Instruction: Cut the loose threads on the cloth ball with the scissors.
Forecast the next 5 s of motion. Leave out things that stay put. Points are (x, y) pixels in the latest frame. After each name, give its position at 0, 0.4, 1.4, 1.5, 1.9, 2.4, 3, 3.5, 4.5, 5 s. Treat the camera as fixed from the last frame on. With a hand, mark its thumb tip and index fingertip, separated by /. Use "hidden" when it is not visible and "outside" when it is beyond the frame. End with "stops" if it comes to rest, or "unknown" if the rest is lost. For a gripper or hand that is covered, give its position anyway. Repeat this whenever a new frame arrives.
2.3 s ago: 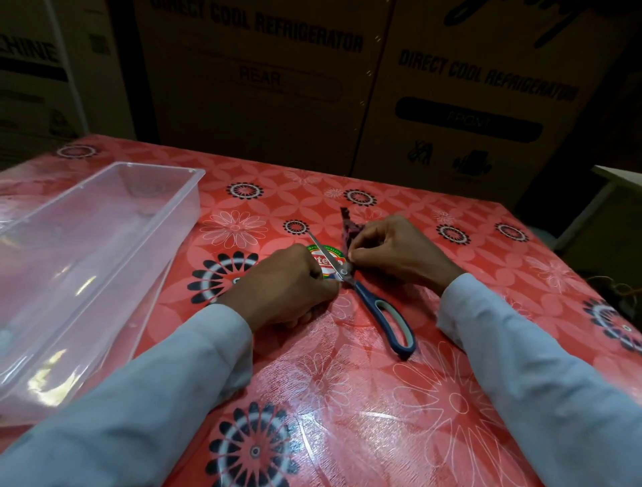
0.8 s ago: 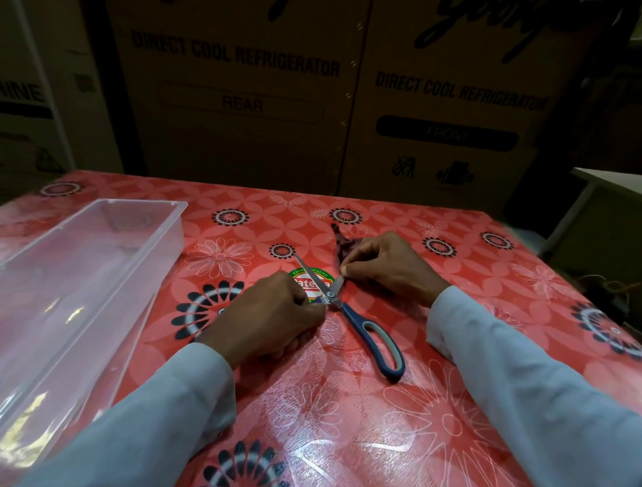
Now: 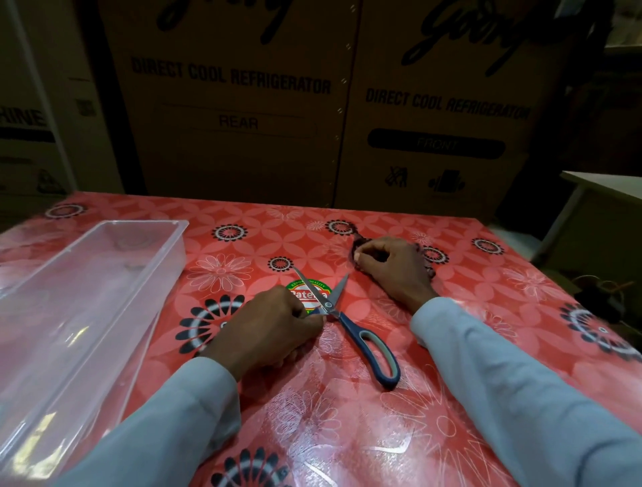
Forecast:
blue-handled scissors: (330, 307) (328, 281) (308, 247) (311, 251) (312, 275) (309, 301) (300, 310) (302, 317) (299, 325) (301, 323)
maroon cloth ball: (367, 251) (384, 259) (396, 263) (396, 263) (396, 263) (396, 263) (423, 262) (290, 293) (290, 286) (305, 259)
left hand: (326, 312)/(305, 338) (327, 298)/(298, 321) (268, 236)/(292, 255) (244, 236)/(264, 250) (255, 256)/(266, 257) (248, 262)/(262, 263) (245, 260)/(257, 263) (255, 270)/(257, 270) (260, 288)/(267, 286) (262, 284)/(268, 283)
right hand: (358, 254)/(355, 253) (375, 263)/(372, 271) (336, 285)/(341, 301) (337, 287)/(345, 305) (323, 306)/(322, 319) (408, 246)/(407, 255) (446, 235)/(455, 238) (303, 296)/(306, 294) (297, 300)/(297, 303) (303, 279)/(305, 279)

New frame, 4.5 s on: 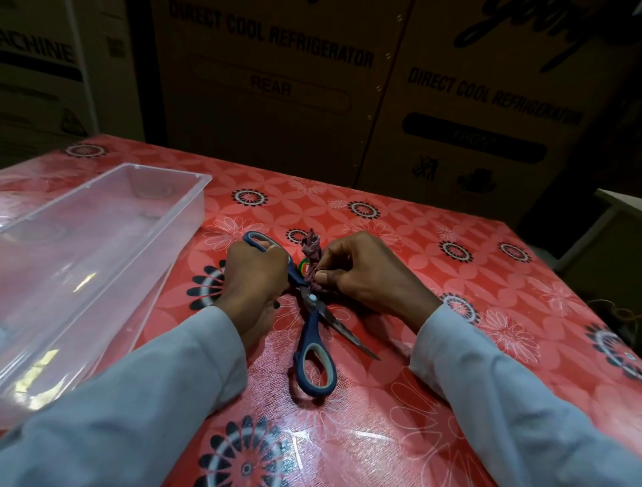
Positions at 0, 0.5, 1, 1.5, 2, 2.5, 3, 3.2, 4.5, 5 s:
maroon cloth ball: (314, 257) (330, 233) (353, 251) (320, 261) (319, 242) (339, 239) (364, 244) (329, 264) (330, 268) (333, 251)
right hand: (314, 274)/(314, 278) (321, 255)/(323, 255) (351, 271)/(358, 265) (326, 280)/(321, 284) (322, 260)/(328, 264) (353, 225)/(351, 235) (362, 241)/(358, 245) (328, 278)/(320, 281) (336, 288)/(327, 277) (328, 248)/(320, 242)

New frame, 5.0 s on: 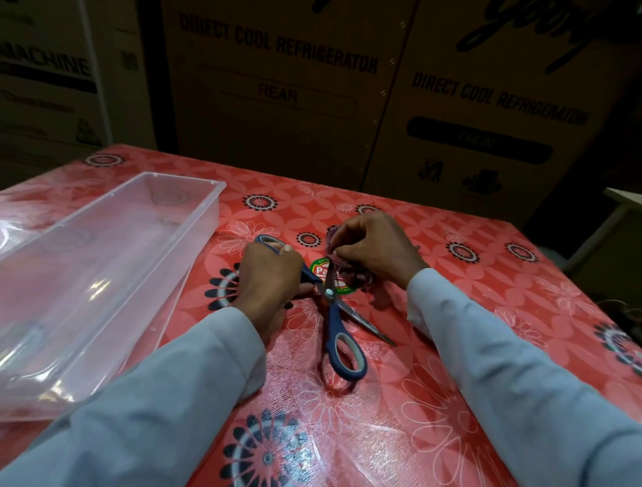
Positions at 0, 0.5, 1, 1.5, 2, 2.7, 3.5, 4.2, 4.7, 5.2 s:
blue-handled scissors: (329, 295) (330, 294) (329, 295) (328, 297) (328, 296) (328, 295) (328, 296) (329, 295) (329, 294) (347, 281)
maroon cloth ball: (344, 253) (358, 250) (356, 256) (351, 259) (357, 246) (358, 240) (350, 256) (359, 256) (356, 247) (383, 243)
left hand: (292, 251)/(298, 259) (296, 254)/(299, 257) (294, 259)/(300, 261) (292, 254)/(298, 257) (295, 256)/(299, 259) (292, 255)/(299, 257) (293, 256)/(299, 257) (294, 257)/(300, 258) (296, 258)/(299, 258) (312, 251)/(304, 249)
right hand: (337, 250)/(330, 244) (353, 262)/(348, 260) (343, 276)/(343, 278) (340, 290)/(339, 292) (341, 249)/(338, 252) (344, 249)/(341, 251) (339, 284)/(337, 287) (345, 254)/(343, 257) (339, 250)/(337, 252) (382, 268)/(390, 264)

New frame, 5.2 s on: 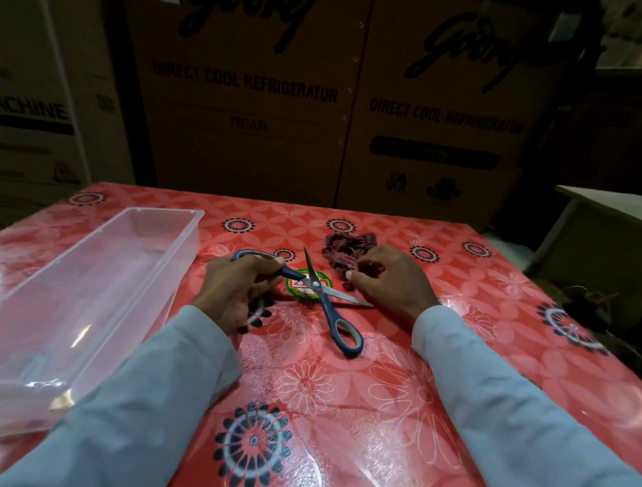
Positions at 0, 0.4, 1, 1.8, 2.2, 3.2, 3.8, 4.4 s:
maroon cloth ball: (348, 252) (366, 253) (383, 255) (340, 270) (335, 264) (334, 259) (343, 256) (349, 257)
left hand: (285, 264)/(278, 263) (288, 278)/(279, 270) (293, 262)/(264, 260) (323, 290)/(286, 288) (326, 296)/(286, 302) (340, 302)/(288, 304) (330, 292)/(290, 294) (329, 286)/(293, 296)
right hand: (349, 274)/(357, 269) (376, 271)/(385, 268) (375, 247)/(386, 256) (345, 266)/(339, 267) (331, 276)/(332, 278) (320, 281)/(327, 285) (334, 282)/(342, 283) (340, 282)/(348, 281)

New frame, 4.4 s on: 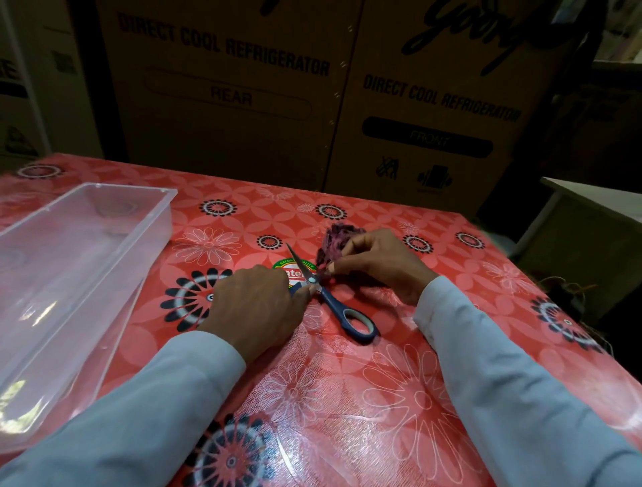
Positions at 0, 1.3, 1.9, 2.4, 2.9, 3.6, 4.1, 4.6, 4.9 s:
maroon cloth ball: (341, 247) (342, 241) (344, 240) (334, 243) (346, 233) (335, 243) (330, 245) (337, 245) (351, 243)
right hand: (331, 273)/(339, 273) (325, 259)/(335, 262) (323, 256)/(334, 260) (320, 261)/(328, 264) (334, 242)/(342, 247) (315, 259)/(331, 260) (315, 266)/(326, 265) (323, 255)/(333, 257) (329, 259)/(342, 260)

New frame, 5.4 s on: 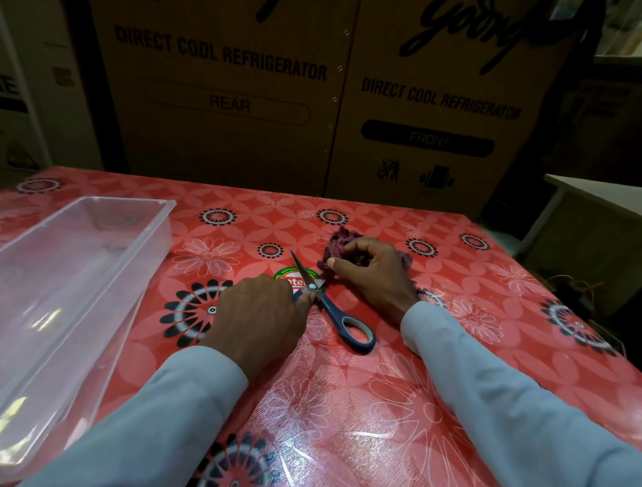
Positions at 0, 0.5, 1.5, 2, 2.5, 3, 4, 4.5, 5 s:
maroon cloth ball: (346, 248) (344, 246) (350, 245) (349, 243) (345, 253) (339, 250) (336, 259) (350, 250) (349, 242)
left hand: (319, 283)/(282, 289) (318, 282)/(280, 293) (306, 283)/(282, 298) (311, 286)/(287, 290) (306, 297)/(282, 306) (295, 304)/(277, 313) (315, 285)/(291, 294) (331, 290)/(282, 309) (346, 316)/(272, 317)
right hand: (328, 262)/(333, 261) (330, 257)/(337, 258) (334, 255)/(340, 257) (331, 253)/(338, 252) (330, 267)/(337, 267) (321, 269)/(327, 263) (322, 285)/(330, 289) (327, 262)/(333, 268) (338, 250)/(341, 253)

